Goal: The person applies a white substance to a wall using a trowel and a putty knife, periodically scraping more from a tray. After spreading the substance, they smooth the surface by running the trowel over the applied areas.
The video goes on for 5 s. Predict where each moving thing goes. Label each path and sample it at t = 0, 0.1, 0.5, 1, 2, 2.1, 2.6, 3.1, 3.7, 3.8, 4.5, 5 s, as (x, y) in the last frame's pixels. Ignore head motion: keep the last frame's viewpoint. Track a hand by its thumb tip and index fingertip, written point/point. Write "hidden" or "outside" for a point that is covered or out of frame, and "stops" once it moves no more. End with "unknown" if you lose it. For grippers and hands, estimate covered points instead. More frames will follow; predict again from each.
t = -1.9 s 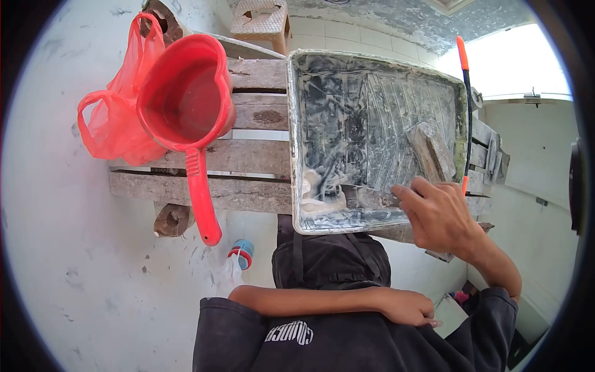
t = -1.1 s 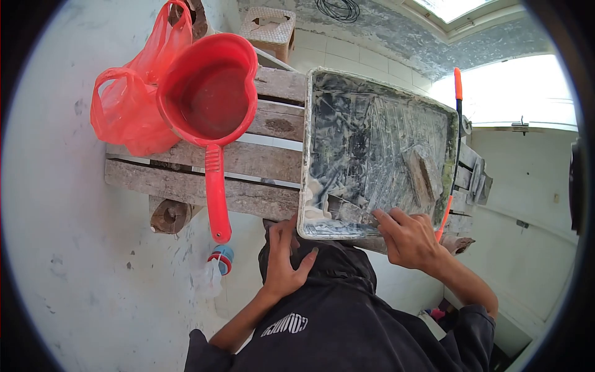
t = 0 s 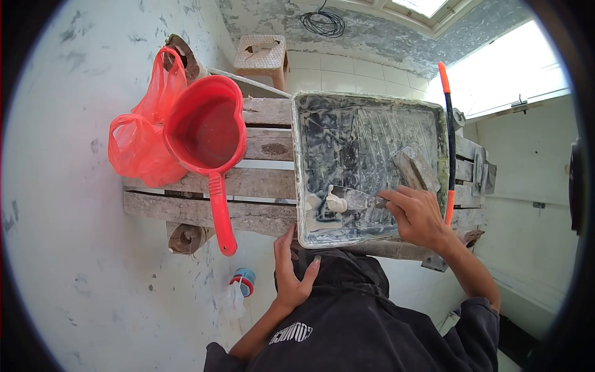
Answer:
metal putty knife: (366, 201) (361, 203) (346, 206) (360, 193) (352, 219) (353, 219) (346, 222) (367, 210) (373, 218) (373, 218) (351, 221) (348, 215)
left hand: (319, 262)/(292, 228) (320, 261)/(293, 225) (321, 265)/(300, 225) (317, 259)/(295, 218) (326, 256)/(315, 225) (329, 256)/(319, 225) stops
right hand: (393, 207)/(385, 196) (384, 209)/(377, 197) (367, 210)/(358, 200) (382, 201)/(374, 188) (380, 234)/(365, 212) (379, 236)/(367, 211) (373, 238)/(360, 214) (393, 217)/(381, 204) (402, 228)/(390, 207) (400, 230)/(388, 209) (375, 228)/(362, 213) (376, 225)/(361, 209)

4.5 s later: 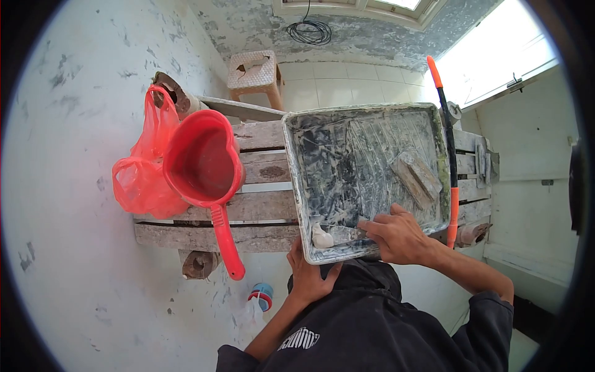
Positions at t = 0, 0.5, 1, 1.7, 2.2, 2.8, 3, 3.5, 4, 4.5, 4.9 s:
metal putty knife: (353, 234) (350, 228) (359, 242) (354, 235) (361, 243) (495, 226) (488, 227) (469, 215) (427, 237) (448, 227) (438, 245)
rectangular plastering trowel: (416, 179) (416, 179) (416, 179) (416, 179) (416, 179) (429, 183) (418, 184) (383, 198) (365, 223) (347, 225) (341, 220)
left hand: (339, 266)/(327, 239) (338, 266)/(325, 240) (330, 259)/(320, 236) (328, 258)/(321, 236) (325, 261)/(317, 239) (438, 190)/(449, 176) (429, 193)/(436, 181) (397, 210)/(409, 201) (357, 246)/(391, 233) (328, 244)/(365, 226) (329, 234)/(361, 216)
right hand: (378, 239)/(364, 225) (379, 235)/(362, 222) (384, 243)/(368, 234) (379, 238)/(366, 225) (387, 245)/(373, 233) (507, 241)/(497, 225) (500, 242)/(490, 227) (480, 239)/(474, 218) (441, 234)/(453, 236) (454, 236)/(465, 233) (457, 251)/(433, 247)

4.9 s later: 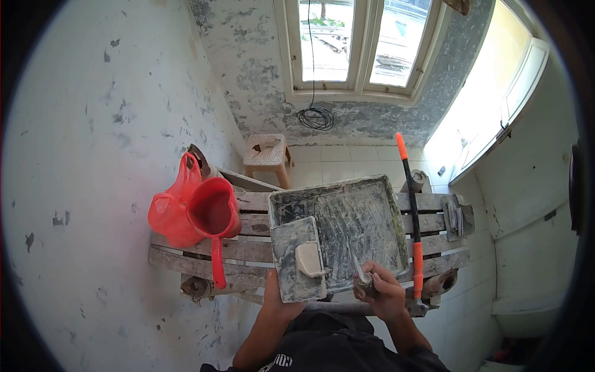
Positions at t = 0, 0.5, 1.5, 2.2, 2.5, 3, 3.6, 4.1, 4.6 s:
metal putty knife: (360, 272) (340, 256) (314, 275) (310, 271) (309, 272) (306, 276) (312, 269) (308, 275) (310, 268)
rectangular plastering trowel: (298, 259) (251, 297) (276, 313) (275, 315) (275, 316) (275, 315) (264, 314) stops
left hand: (279, 257)/(302, 249) (230, 293)/(258, 285) (252, 298)/(276, 287) (248, 307)/(269, 286) (249, 308)/(269, 286) (253, 307)/(271, 286) (249, 295)/(271, 279) (244, 299)/(270, 284) (242, 301)/(266, 282)
right hand: (377, 275)/(358, 274) (360, 258)/(359, 250) (329, 282)/(326, 274) (326, 270)/(323, 264) (326, 272)/(321, 265) (321, 278)/(319, 272) (329, 268)/(328, 261) (324, 280)/(324, 272) (324, 270)/(326, 263)

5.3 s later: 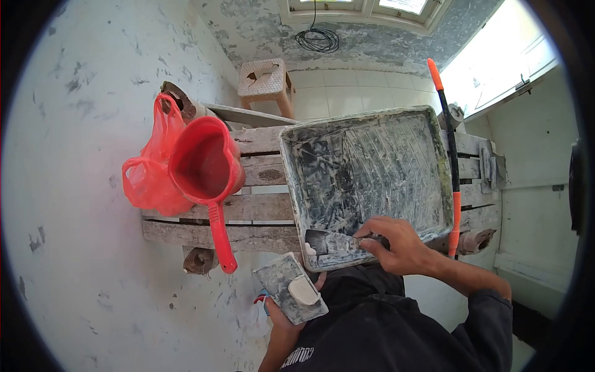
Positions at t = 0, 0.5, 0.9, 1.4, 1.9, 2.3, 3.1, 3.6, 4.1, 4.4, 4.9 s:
metal putty knife: (342, 244) (344, 237) (355, 223) (340, 229) (353, 250) (330, 325) outside outside outside outside outside
rectangular plastering trowel: (291, 288) (289, 288) (275, 279) (276, 274) (266, 285) (293, 345) outside outside outside outside outside
left hand: (263, 284)/(288, 255) (264, 290)/(290, 254) (257, 279)/(281, 240) (251, 270)/(284, 238) (242, 286)/(265, 256) (268, 349)/(296, 322) outside outside outside outside outside
right hand: (365, 245)/(363, 238) (359, 236)/(358, 230) (373, 224)/(371, 218) (359, 229)/(357, 223) (375, 261)/(370, 245) (342, 322)/(343, 329) outside outside outside outside outside

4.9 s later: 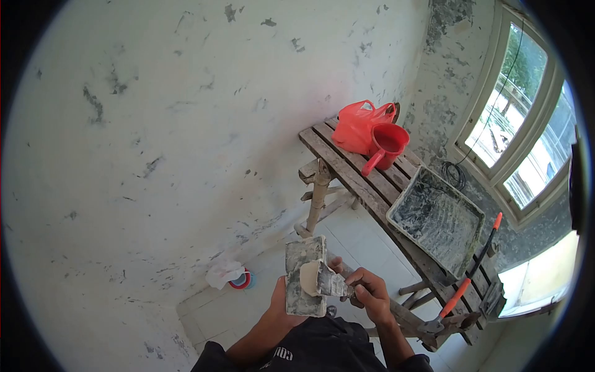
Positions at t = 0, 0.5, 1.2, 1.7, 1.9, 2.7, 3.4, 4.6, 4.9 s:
metal putty knife: (340, 286) (449, 222) (428, 205) (414, 214) (417, 209) (411, 211) (413, 207) (411, 210) (417, 202)
rectangular plastering trowel: (306, 276) (319, 264) (379, 240) (384, 229) (385, 233) (390, 228) (390, 227) (385, 230) (384, 229)
left hand: (295, 263)/(325, 262) (312, 252)/(338, 255) (372, 226)/(385, 220) (372, 217)/(389, 215) (375, 220)/(390, 219) (379, 219)/(395, 226) (379, 219)/(396, 226) (373, 218)/(390, 220) unknown
right hand: (360, 286)/(345, 287) (452, 238)/(457, 230) (433, 199)/(431, 196) (421, 215)/(417, 211) (424, 209)/(421, 205) (419, 210)/(417, 207) (421, 207)/(420, 205) (418, 210)/(415, 207) (423, 201)/(419, 199)

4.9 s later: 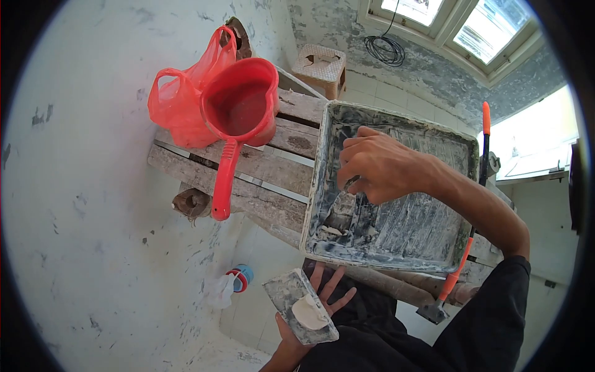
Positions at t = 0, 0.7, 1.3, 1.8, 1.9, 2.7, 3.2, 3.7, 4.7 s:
metal putty knife: (346, 203) (333, 224) (311, 367) outside (379, 363) hidden hidden hidden hidden
rectangular plastering trowel: (300, 305) (295, 305) (267, 356) outside outside outside outside hidden hidden
right hand: (359, 194)/(349, 191) (349, 209)/(337, 206) (326, 366)/outside outside outside/(390, 364) unknown

